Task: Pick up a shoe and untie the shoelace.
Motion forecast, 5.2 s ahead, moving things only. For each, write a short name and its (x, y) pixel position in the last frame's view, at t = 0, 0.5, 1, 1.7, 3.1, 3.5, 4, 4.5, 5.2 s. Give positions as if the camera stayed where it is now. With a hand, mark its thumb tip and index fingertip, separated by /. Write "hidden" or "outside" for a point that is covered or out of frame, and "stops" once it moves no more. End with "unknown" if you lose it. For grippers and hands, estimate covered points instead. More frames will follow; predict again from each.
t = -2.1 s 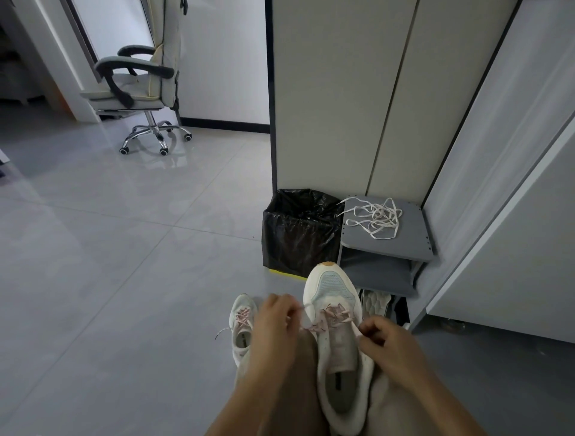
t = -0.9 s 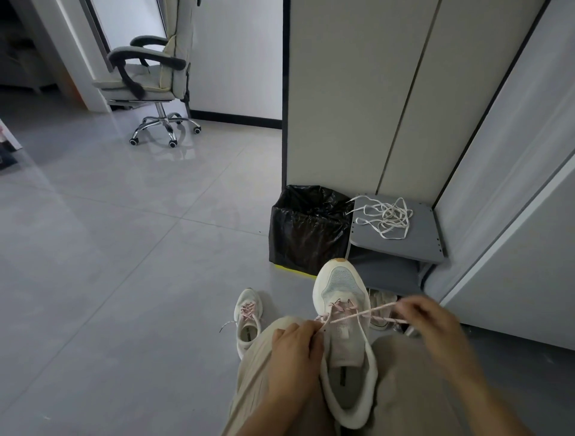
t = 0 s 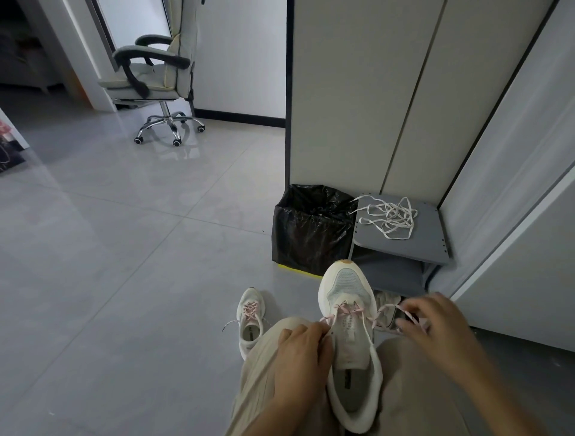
white sneaker: (349, 344) (348, 345) (355, 343) (354, 344) (351, 346) (357, 354) (355, 347) (350, 347) (355, 348)
pink shoelace: (361, 312) (347, 312) hidden hidden (331, 312) (306, 301) (338, 311) (331, 309) (331, 314)
left hand: (332, 334)/(334, 338) (339, 347)/(337, 353) (355, 352)/(358, 330) (349, 343)/(353, 330) (284, 308)/(292, 295) (354, 359)/(354, 346) (314, 289)/(322, 295) (338, 322)/(332, 313) (337, 336)/(345, 317)
right hand: (397, 325)/(399, 317) (360, 326)/(372, 316) (366, 327)/(371, 329) (367, 330)/(371, 333) (369, 336)/(372, 341) (369, 334)/(373, 337) (374, 334)/(378, 341) (335, 336)/(338, 321) (340, 329)/(350, 321)

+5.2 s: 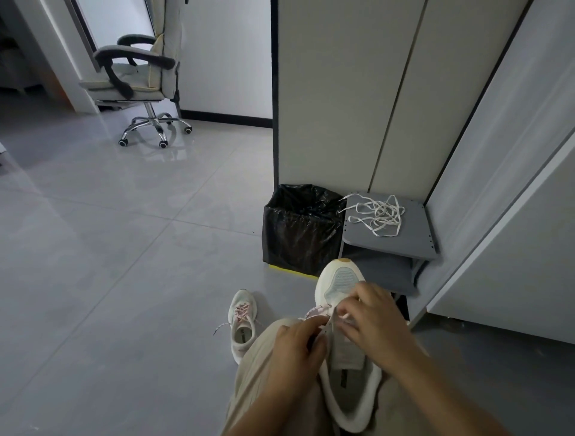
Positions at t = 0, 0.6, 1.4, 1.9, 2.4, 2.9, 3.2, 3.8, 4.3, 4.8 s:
pink shoelace: (322, 312) (338, 311) (327, 311) (344, 319) (326, 313) (326, 317) (331, 315) (329, 318) (348, 309) (344, 312)
left hand: (328, 334)/(335, 315) (328, 330)/(339, 311) (324, 327)/(336, 310) (326, 337)/(337, 326) (331, 336)/(341, 323) (330, 338)/(342, 331) (330, 328)/(330, 299) (328, 341)/(333, 330) (331, 343)/(336, 323) (324, 325)/(330, 306)
right hand: (331, 327)/(340, 319) (345, 319)/(354, 309) (328, 319)/(339, 322) (372, 345)/(377, 352) (334, 355)/(341, 341) (334, 352)/(340, 341) (334, 343)/(344, 333) (332, 321)/(336, 331) (361, 304)/(364, 292) (361, 317)/(373, 310)

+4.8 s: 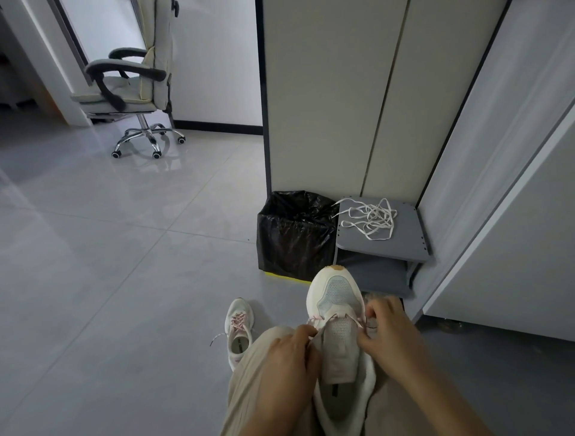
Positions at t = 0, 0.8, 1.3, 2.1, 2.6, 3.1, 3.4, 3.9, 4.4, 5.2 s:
pink shoelace: (337, 318) (365, 320) (355, 320) (352, 321) (350, 320) (351, 319) (307, 324) (356, 319) (323, 322) (311, 325)
left hand: (316, 333)/(322, 314) (344, 318)/(346, 320) (349, 330)/(348, 326) (348, 315)/(339, 306) (342, 317)/(337, 319) (348, 306)/(343, 298) (276, 320)/(280, 330) (350, 320)/(346, 317) (298, 308)/(298, 298) (286, 317)/(285, 326)
right hand: (354, 323)/(365, 316) (347, 322)/(358, 319) (347, 323)/(357, 333) (346, 326)/(353, 338) (351, 322)/(358, 336) (347, 323)/(351, 331) (346, 323)/(350, 332) (351, 323)/(356, 333) (345, 325)/(349, 331) (349, 333)/(348, 333)

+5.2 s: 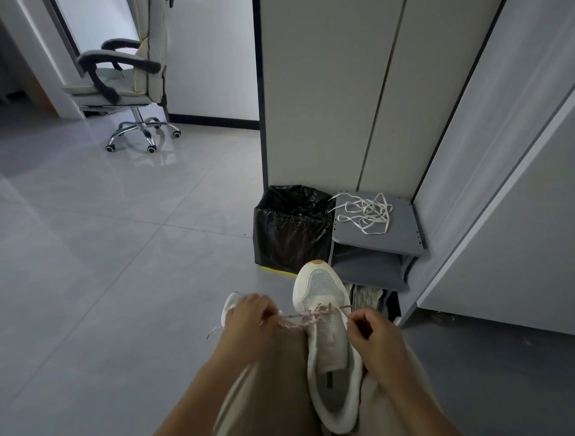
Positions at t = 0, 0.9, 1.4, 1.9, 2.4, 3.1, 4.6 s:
pink shoelace: (307, 316) (276, 313) (274, 313) (311, 307) (315, 313) (364, 303) (311, 313)
left hand: (283, 308)/(282, 317) (341, 331)/(343, 324) (332, 306)/(330, 310) (318, 245)/(321, 246) (299, 302)/(302, 307) (314, 311)/(309, 311) (310, 324)/(303, 304)
right hand: (345, 324)/(344, 324) (340, 298)/(343, 309) (329, 312)/(337, 309) (329, 314)/(336, 292) (326, 319)/(325, 302) (368, 305)/(362, 317) (316, 329)/(325, 320)

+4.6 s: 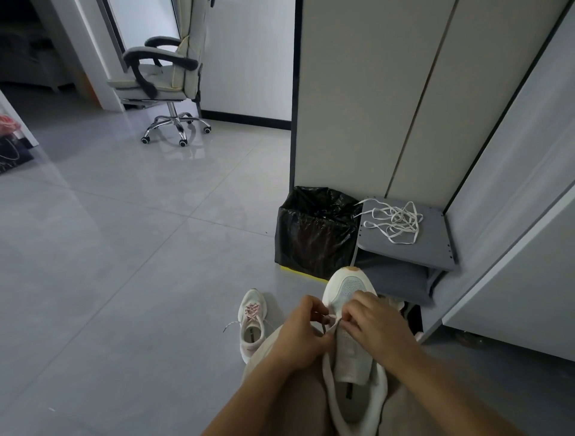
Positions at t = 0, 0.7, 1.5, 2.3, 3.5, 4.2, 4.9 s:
pink shoelace: (333, 319) (334, 323) (351, 325) (338, 322) (389, 332) (334, 319) (337, 310)
right hand: (338, 336)/(348, 328) (339, 335)/(348, 335) (356, 334)/(359, 327) (334, 341)/(340, 325) (438, 340)/(446, 353) (335, 337)/(341, 331) (335, 298)/(329, 297)

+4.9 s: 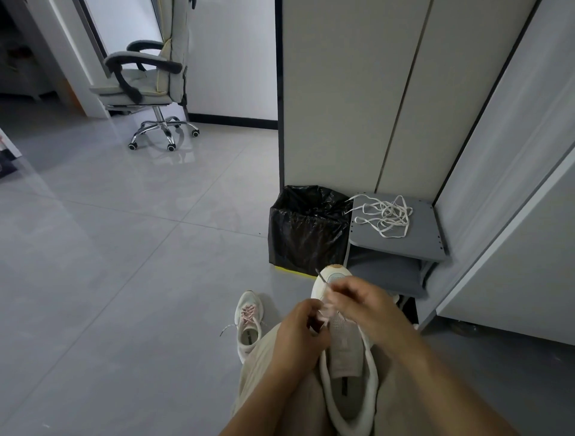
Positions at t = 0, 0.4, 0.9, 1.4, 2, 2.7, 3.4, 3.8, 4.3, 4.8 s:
pink shoelace: (329, 307) (353, 321) (326, 304) (365, 299) (342, 308) (343, 309) (361, 296) (360, 306) (368, 314) (372, 276)
left hand: (327, 326)/(329, 310) (326, 323)/(324, 297) (271, 295)/(274, 296) (341, 317)/(336, 287) (335, 320)/(336, 297) (330, 315)/(336, 299) (327, 316)/(335, 300) (328, 316)/(335, 299) (328, 317)/(334, 300) (371, 326)/(362, 297)
right hand: (326, 296)/(320, 295) (357, 311)/(355, 316) (356, 307)/(360, 311) (394, 293)/(384, 301) (343, 309)/(351, 312) (341, 312)/(349, 308) (377, 286)/(375, 297) (358, 288)/(348, 305) (350, 313)/(367, 328) (359, 252)/(355, 269)

